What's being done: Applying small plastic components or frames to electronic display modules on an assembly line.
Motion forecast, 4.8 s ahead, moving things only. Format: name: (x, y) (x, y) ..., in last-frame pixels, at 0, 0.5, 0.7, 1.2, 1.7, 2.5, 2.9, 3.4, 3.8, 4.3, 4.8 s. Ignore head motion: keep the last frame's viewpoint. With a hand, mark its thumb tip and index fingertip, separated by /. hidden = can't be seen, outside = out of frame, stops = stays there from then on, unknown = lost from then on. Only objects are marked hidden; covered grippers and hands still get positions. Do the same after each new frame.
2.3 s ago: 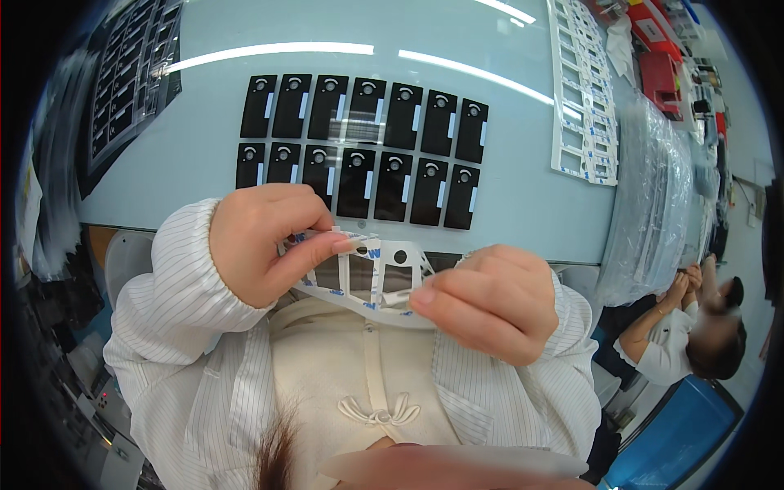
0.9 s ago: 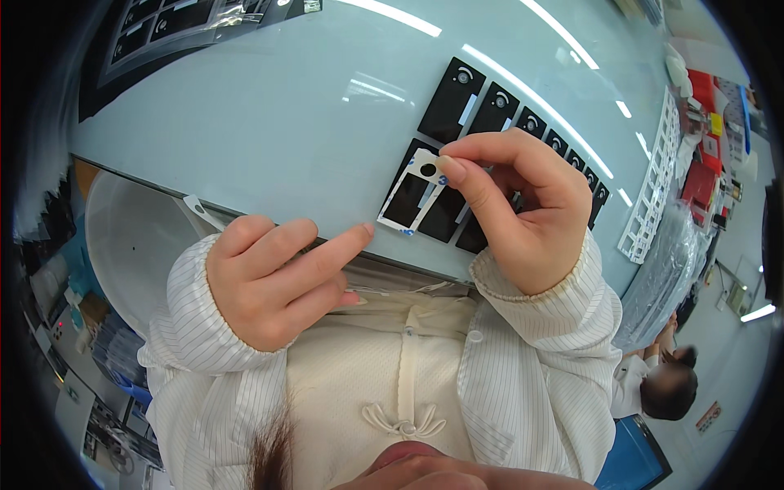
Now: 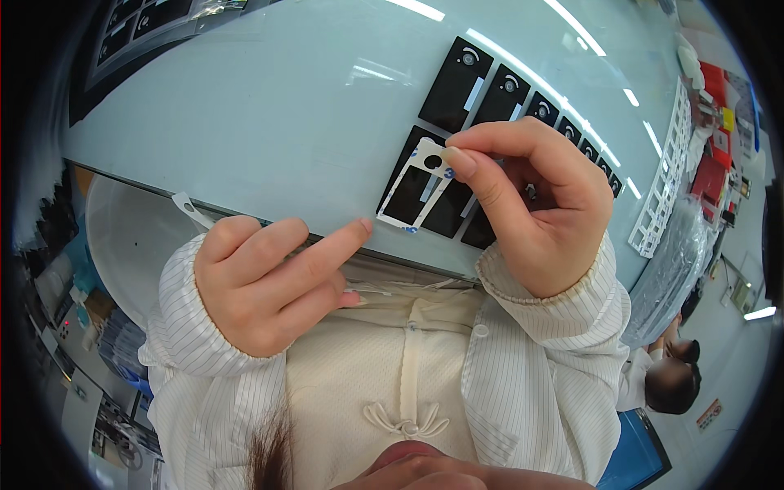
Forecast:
translucent backing strip of adhesive frames: (365, 292) (366, 292) (367, 293) (367, 292) (367, 287) (389, 289) (389, 290) (390, 290) (395, 292) (392, 318) (398, 347)
white adhesive frame: hidden hidden hidden hidden hidden hidden hidden hidden hidden (433, 325) (428, 344)
left hand: (340, 284)/(301, 282) (338, 293)/(303, 284) (339, 290)/(303, 283) (340, 282)/(300, 285) (344, 278)/(291, 288) (361, 286)/(325, 285) (363, 287)/(326, 286) (365, 285)/(323, 290) (364, 289)/(326, 288) (353, 307)/(346, 288) (383, 333)/(385, 321)
right hand: (469, 162)/(466, 147) (469, 162)/(463, 146) (470, 161)/(465, 145) (467, 158)/(463, 143) (466, 156)/(462, 140) (465, 159)/(461, 141) (460, 153)/(458, 132) (457, 152)/(457, 134) (477, 138)/(480, 91) (456, 319)/(438, 308) (436, 319)/(412, 309)

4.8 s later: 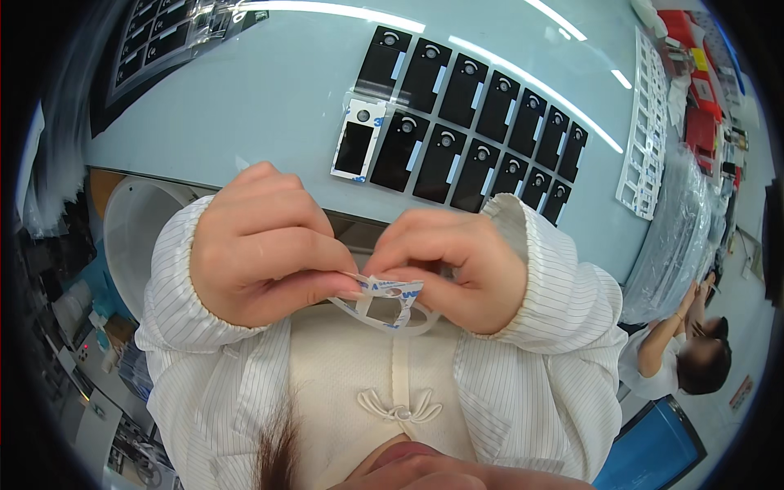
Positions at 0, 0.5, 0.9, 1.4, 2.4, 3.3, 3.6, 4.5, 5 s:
translucent backing strip of adhesive frames: (359, 300) (342, 279) (374, 240) (378, 252) stops
white adhesive frame: (392, 301) (380, 259) (441, 222) (401, 157) stops
left hand: (343, 286)/(338, 267) (333, 268)/(324, 248) (325, 241)/(312, 228) (339, 259)/(322, 245) stops
right hand: (399, 276)/(372, 265) (415, 269)/(402, 251) (477, 202)/(477, 189) (438, 137)/(435, 124) (443, 148)/(439, 131) stops

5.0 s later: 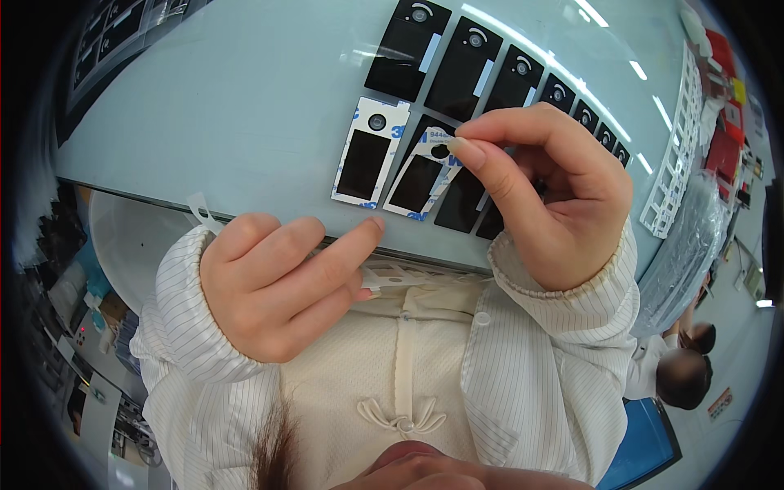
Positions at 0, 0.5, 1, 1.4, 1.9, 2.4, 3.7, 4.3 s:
translucent backing strip of adhesive frames: (385, 276) (378, 281) (389, 277) (388, 275) (390, 272) (394, 297) (393, 325) (431, 289)
white adhesive frame: hidden hidden hidden hidden hidden hidden (426, 308) (543, 265)
left hand: (336, 282)/(320, 273) (342, 278)/(312, 278) (347, 270)/(308, 276) (349, 271)/(310, 274) (349, 269)/(318, 268) (343, 295)/(328, 280) (369, 321)/(364, 306) (343, 261)/(330, 252)
right hand: (472, 157)/(469, 135) (473, 158)/(469, 135) (470, 160)/(464, 138) (465, 148)/(465, 127) (460, 137)/(464, 124) (474, 231)/(469, 184) (451, 317)/(442, 296) (581, 259)/(587, 247)

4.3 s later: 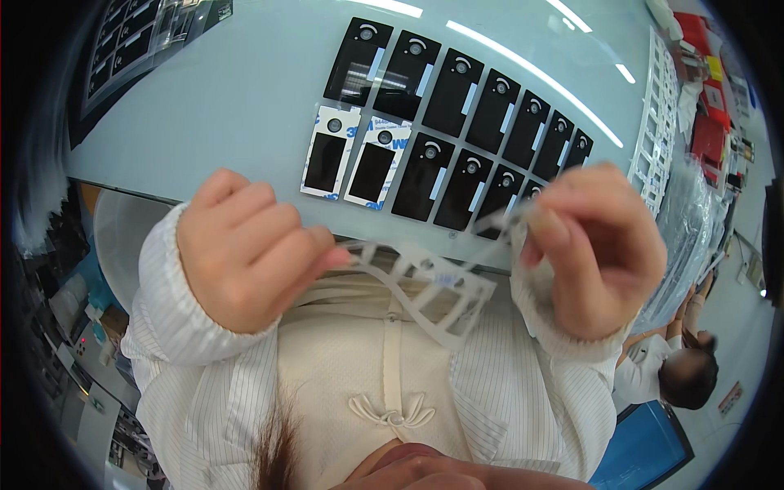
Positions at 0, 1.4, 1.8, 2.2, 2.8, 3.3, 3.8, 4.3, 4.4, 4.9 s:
translucent backing strip of adhesive frames: (398, 279) (421, 291) (420, 292) (420, 292) (421, 291) (425, 290) (427, 297) (400, 307) (396, 313) (417, 341)
white adhesive frame: (490, 239) (421, 191) (420, 190) (419, 185) (419, 185) (421, 180) stops
white adhesive frame: hidden hidden hidden hidden hidden hidden hidden hidden (420, 310) (433, 335)
left hand: (317, 253)/(303, 242) (355, 283)/(324, 275) (356, 285)/(323, 276) (353, 283)/(324, 269) (367, 280)/(319, 274) (369, 279)/(321, 273) (350, 281)/(330, 263) (353, 305)/(354, 283) (359, 308)/(363, 284) (392, 333)/(392, 317)
right hand: (531, 231)/(533, 216) (461, 165)/(456, 148) (460, 165)/(457, 149) (460, 167)/(457, 148) (461, 164)/(458, 144) (455, 152)/(457, 138) (484, 162)/(488, 123) (446, 306)/(431, 272) (448, 297)/(438, 277) (428, 309)/(415, 305)

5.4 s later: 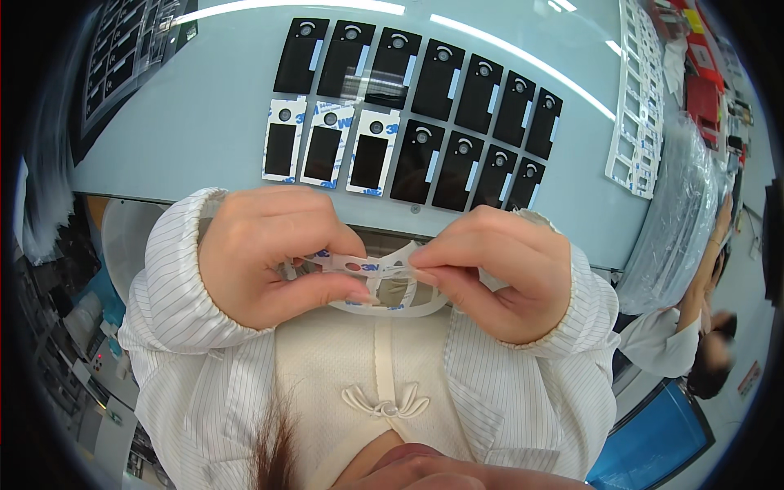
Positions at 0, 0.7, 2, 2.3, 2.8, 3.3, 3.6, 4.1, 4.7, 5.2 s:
translucent backing strip of adhesive frames: (361, 284) (410, 276) (406, 277) (406, 276) (404, 277) (404, 273) (407, 274) (409, 275) (410, 284) (380, 315)
white adhesive frame: (394, 276) (489, 194) (421, 179) (421, 178) (420, 177) (418, 167) (415, 172) (414, 168) (416, 165) (416, 162)
left hand: (352, 289)/(347, 263) (352, 267)/(339, 251) (345, 276)/(340, 256) (345, 276)/(340, 256) (350, 278)/(336, 259) (364, 273)/(332, 261) (376, 269)/(330, 264) (373, 267)/(334, 262) (360, 277)/(339, 259) (356, 305)/(343, 287)
right hand: (433, 275)/(420, 258) (541, 159)/(537, 139) (456, 150)/(451, 135) (457, 149)/(452, 134) (456, 149)/(451, 134) (455, 147)/(449, 132) (454, 147)/(449, 132) (453, 146)/(449, 130) (463, 130)/(461, 101) (439, 304)/(430, 291)

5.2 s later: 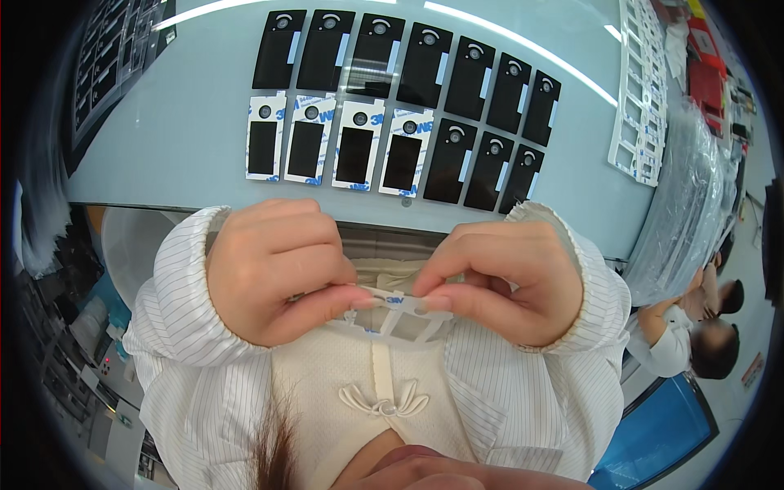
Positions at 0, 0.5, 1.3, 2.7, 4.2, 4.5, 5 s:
translucent backing strip of adhesive frames: (371, 316) (373, 319) (399, 292) (428, 272) stops
white adhesive frame: (414, 318) (407, 312) (453, 278) (445, 171) stops
left hand: (347, 305)/(332, 288) (366, 320)/(360, 297) (378, 270)/(355, 262) (364, 274)/(352, 260) (382, 270)/(348, 262) stops
right hand: (433, 303)/(423, 290) (426, 291)/(413, 287) (486, 271)/(487, 262) (479, 151)/(478, 134) (479, 147)/(477, 128) (474, 140)/(472, 122) (476, 136)/(476, 128)

